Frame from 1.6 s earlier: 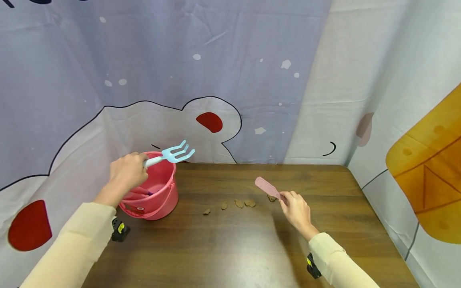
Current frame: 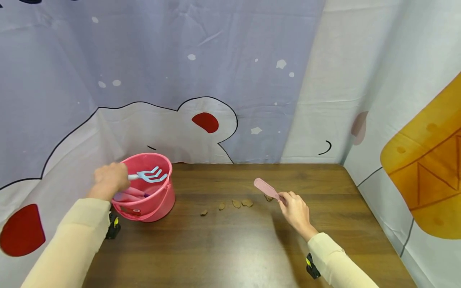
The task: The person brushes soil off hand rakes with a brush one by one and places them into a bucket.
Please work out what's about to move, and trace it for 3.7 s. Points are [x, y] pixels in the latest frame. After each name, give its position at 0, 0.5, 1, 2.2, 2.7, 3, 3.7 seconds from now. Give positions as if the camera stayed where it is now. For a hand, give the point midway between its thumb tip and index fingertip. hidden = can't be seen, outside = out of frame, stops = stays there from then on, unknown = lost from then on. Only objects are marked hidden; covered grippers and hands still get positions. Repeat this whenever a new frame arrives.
light blue hand rake: [138, 176] [141, 185] [143, 193] stops
pink brush: [269, 191] [271, 192] [271, 190] [285, 192] [292, 196] [296, 199] [297, 202]
left hand: [127, 181] [138, 184] [137, 177] [174, 177] [188, 183] [190, 183] [198, 180]
right hand: [278, 197] [279, 198] [279, 198] [290, 199] [296, 203] [299, 205] [301, 210]

